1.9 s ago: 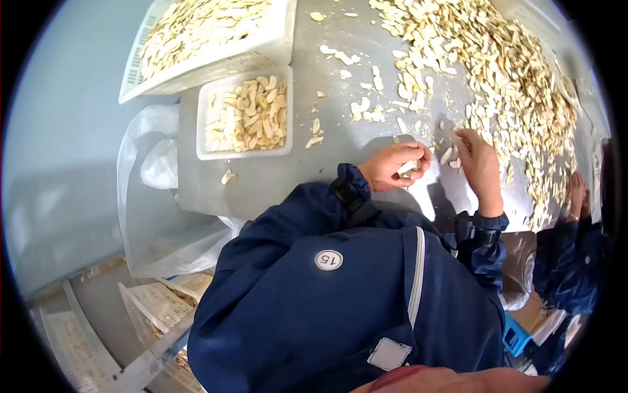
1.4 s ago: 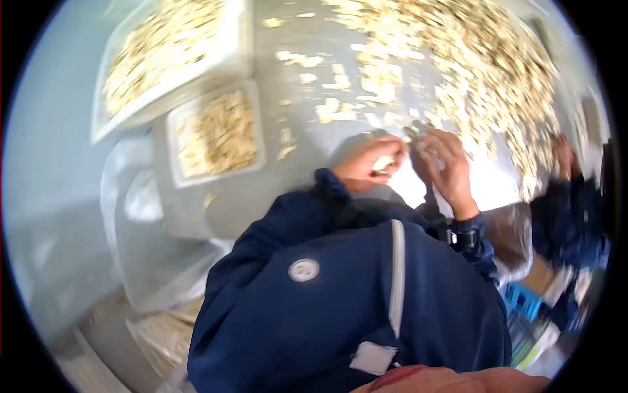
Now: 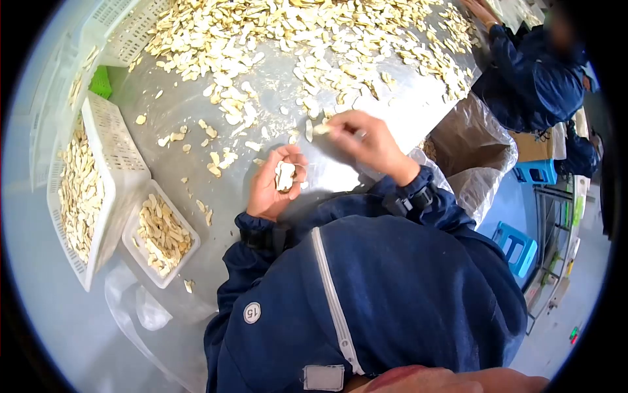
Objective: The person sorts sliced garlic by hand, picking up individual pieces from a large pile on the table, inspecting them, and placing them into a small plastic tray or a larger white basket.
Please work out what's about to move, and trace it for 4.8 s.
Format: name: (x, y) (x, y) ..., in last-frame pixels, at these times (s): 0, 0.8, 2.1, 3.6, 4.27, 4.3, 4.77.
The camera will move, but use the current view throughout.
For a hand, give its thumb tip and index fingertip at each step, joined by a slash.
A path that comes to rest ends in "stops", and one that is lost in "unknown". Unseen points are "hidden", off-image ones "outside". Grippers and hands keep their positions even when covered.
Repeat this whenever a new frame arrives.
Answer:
left hand: (274, 151)/(293, 152) (277, 160)/(283, 156) (285, 169)/(290, 164) (279, 157)/(283, 153) stops
right hand: (335, 136)/(330, 124) (396, 106)/(393, 100) (363, 73)/(362, 67) (396, 81)/(401, 62) (434, 81)/(436, 67) (426, 75)/(427, 61) (273, 26)/(269, 7)

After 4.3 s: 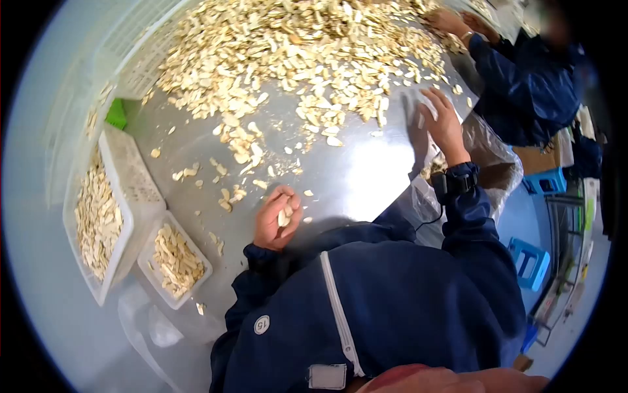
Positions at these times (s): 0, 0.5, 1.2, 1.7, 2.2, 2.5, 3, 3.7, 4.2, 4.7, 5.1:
left hand: (282, 195)/(289, 192) (281, 193)/(288, 191) (284, 194)/(291, 192) (286, 201)/(293, 194) (292, 217)/(290, 203) (282, 197)/(290, 194) (280, 195)/(288, 192) (281, 195)/(288, 193) (280, 197)/(288, 193) (284, 203)/(292, 199) (282, 203)/(292, 200)
right hand: (422, 106)/(423, 91) (274, 67)/(269, 47) (339, 94)/(336, 91) (294, 121)/(302, 114) (290, 166)/(277, 155) (381, 140)/(377, 124) (361, 125)/(351, 116) (329, 143)/(327, 137) (260, 185)/(242, 176) (350, 114)/(349, 106) (266, 176)/(265, 166)

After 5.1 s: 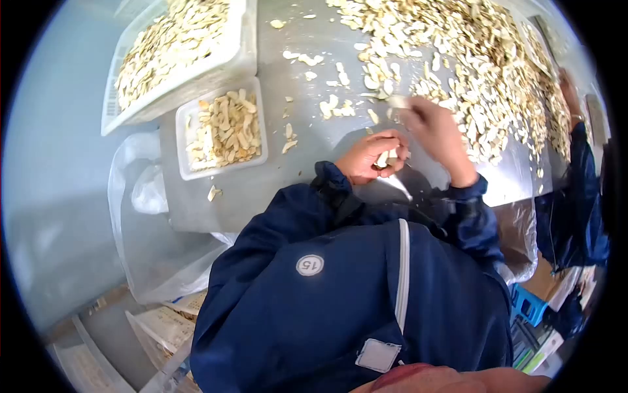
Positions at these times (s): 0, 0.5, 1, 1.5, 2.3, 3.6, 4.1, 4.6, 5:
left hand: (397, 146)/(405, 150) (393, 140)/(400, 143) (393, 138)/(401, 142) (387, 140)/(394, 141) (393, 143)/(400, 142) stops
right hand: (407, 113)/(407, 105) (449, 155)/(448, 148) (453, 147)/(456, 142) (400, 113)/(393, 92) (372, 118)/(360, 96) (367, 99)/(358, 81) (476, 158)/(476, 150) (466, 127)/(465, 120) (487, 143)/(488, 140)

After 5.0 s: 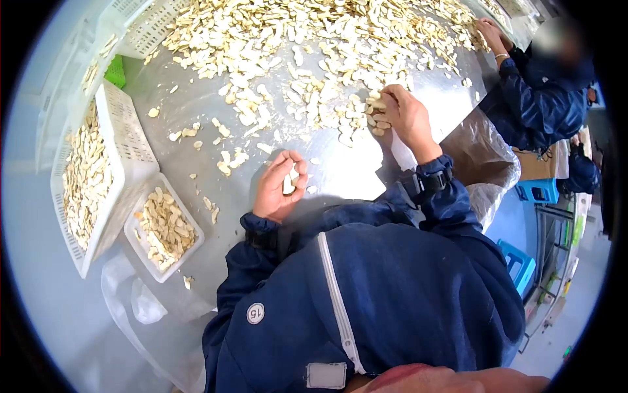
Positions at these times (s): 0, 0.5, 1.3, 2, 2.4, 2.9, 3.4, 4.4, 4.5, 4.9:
left hand: (289, 159)/(296, 157) (288, 159)/(296, 157) (290, 160)/(297, 156) (288, 160)/(295, 156) (285, 152)/(305, 152) (290, 160)/(299, 158) (299, 184)/(298, 167) (288, 158)/(296, 155) stops
right hand: (385, 98)/(385, 94) (398, 100)/(395, 96) (407, 105)/(407, 91) (396, 94)/(395, 89) (345, 123)/(341, 115) (376, 105)/(376, 100) (243, 170)/(221, 148) (409, 109)/(409, 102) (404, 110)/(404, 102) (419, 109)/(413, 100)

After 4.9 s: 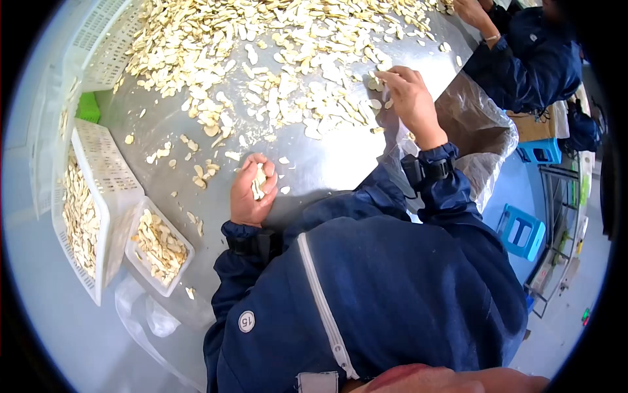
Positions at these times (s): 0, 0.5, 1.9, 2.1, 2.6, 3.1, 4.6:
long white garlic slice: hidden hidden hidden hidden (341, 105) (290, 142) (290, 146)
right hand: (389, 86)/(381, 77) (370, 82)/(365, 69) (383, 115)/(381, 107) (335, 114)/(331, 104) (346, 112)/(343, 102) (380, 107)/(380, 96) (308, 151)/(302, 140)

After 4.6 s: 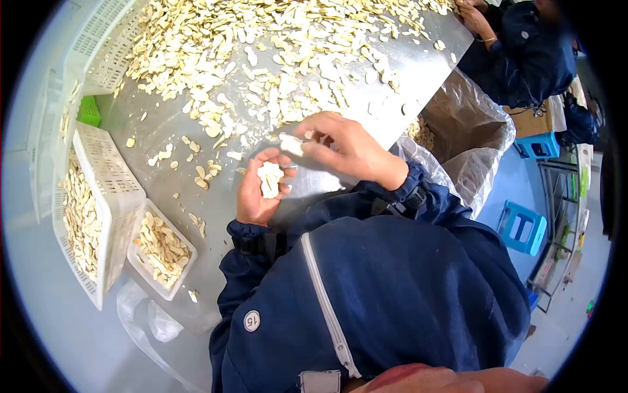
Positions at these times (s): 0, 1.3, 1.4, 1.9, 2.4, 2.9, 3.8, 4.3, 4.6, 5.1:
small bunch of garlic scraps: hidden hidden hidden hidden hidden hidden (420, 65) (417, 65) (432, 73) hidden
left hand: (253, 159)/(272, 154) (253, 160)/(266, 166) (253, 160)/(266, 166) (255, 160)/(266, 164) (254, 159)/(266, 161) (252, 160)/(264, 158) (249, 158)/(267, 154) stops
right hand: (310, 147)/(304, 136) (319, 141)/(311, 135) (349, 118)/(343, 111) (416, 78)/(412, 68) (392, 76)/(390, 69) (335, 130)/(328, 115) (436, 68)/(437, 62) (423, 69)/(424, 60) (440, 80)/(442, 77) (418, 65)/(418, 58)

